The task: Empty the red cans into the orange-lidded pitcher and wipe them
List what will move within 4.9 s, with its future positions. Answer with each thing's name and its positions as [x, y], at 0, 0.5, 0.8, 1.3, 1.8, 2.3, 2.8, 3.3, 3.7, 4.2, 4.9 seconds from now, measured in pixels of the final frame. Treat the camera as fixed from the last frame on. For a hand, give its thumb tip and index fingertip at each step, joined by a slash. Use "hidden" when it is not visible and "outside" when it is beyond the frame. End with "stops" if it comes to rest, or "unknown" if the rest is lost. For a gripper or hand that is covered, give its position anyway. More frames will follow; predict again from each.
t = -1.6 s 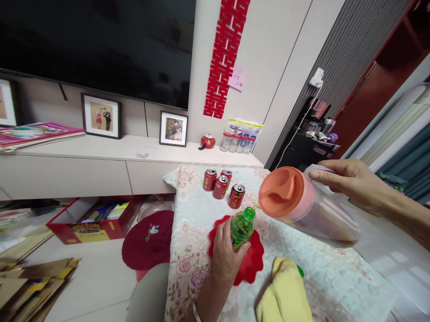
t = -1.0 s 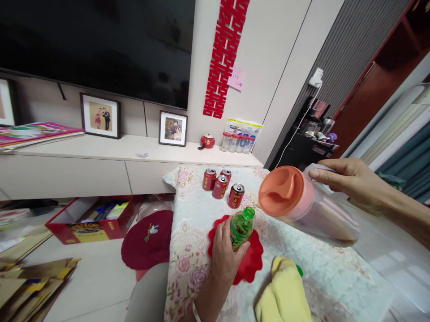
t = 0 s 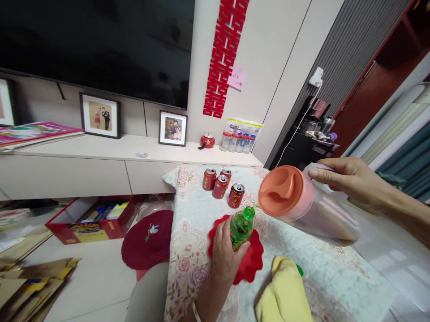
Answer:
orange-lidded pitcher: [308, 205] [307, 205] [307, 205] [307, 205] [300, 211] [296, 208] [288, 208] [291, 210] [311, 214] stops
green bottle cap: [300, 269] [300, 269] [300, 269] [300, 269] [300, 269] [300, 269] [300, 269] [300, 269] [300, 269] [301, 270] [275, 234]
right hand: [305, 171]/[313, 183] [305, 171]/[314, 185] [306, 170]/[315, 184] [305, 172]/[312, 184] [302, 178]/[309, 191] [318, 177]/[334, 198] [311, 201]/[305, 202] [307, 209]/[303, 210] outside/[272, 287] [306, 279]/[296, 270] [273, 239]/[268, 228]

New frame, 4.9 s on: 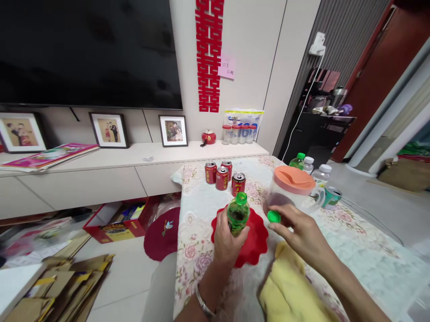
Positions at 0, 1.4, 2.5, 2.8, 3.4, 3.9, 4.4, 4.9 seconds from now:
green bottle cap: [273, 216] [238, 197] [238, 198] [240, 195] [244, 191] [240, 195] hidden hidden
right hand: [270, 222]/[267, 211] [237, 199]/[239, 201] [242, 199]/[238, 202] [236, 202]/[238, 200] [241, 197]/[234, 192] [236, 204]/[234, 198] [232, 199]/[236, 201] [233, 197]/[240, 198]

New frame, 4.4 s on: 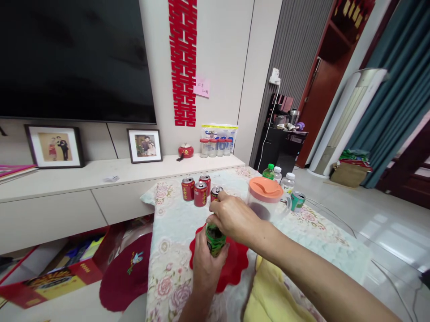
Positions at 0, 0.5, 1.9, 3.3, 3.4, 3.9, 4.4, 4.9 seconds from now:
right hand: [210, 217]/[215, 218] [211, 215]/[218, 214] [221, 215]/[212, 213] [215, 214]/[222, 210] [219, 216]/[212, 211] [220, 214]/[212, 211] [220, 215]/[216, 213] [219, 216]/[217, 214]

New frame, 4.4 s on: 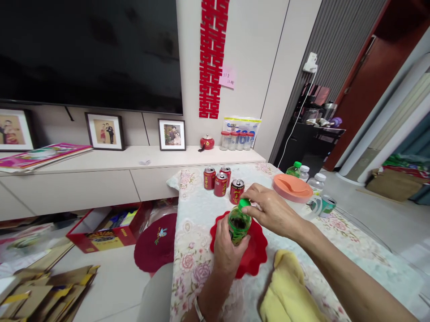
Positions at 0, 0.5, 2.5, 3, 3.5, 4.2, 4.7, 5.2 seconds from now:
green plastic bottle: [239, 224] [239, 224] hidden [238, 241] [259, 247] [294, 256] [300, 249] [304, 248]
green bottle cap: [245, 204] [244, 204] hidden hidden hidden [324, 214] [316, 207] [331, 213]
yellow towel: [288, 292] [288, 292] [238, 224] [256, 216] [323, 212] [327, 237] [322, 273] [295, 259]
right hand: [244, 206]/[239, 204] [243, 207]/[241, 205] [234, 215]/[244, 194] [253, 207]/[262, 194] [310, 209]/[315, 183] [315, 230]/[320, 208] [314, 256]/[315, 250] unknown

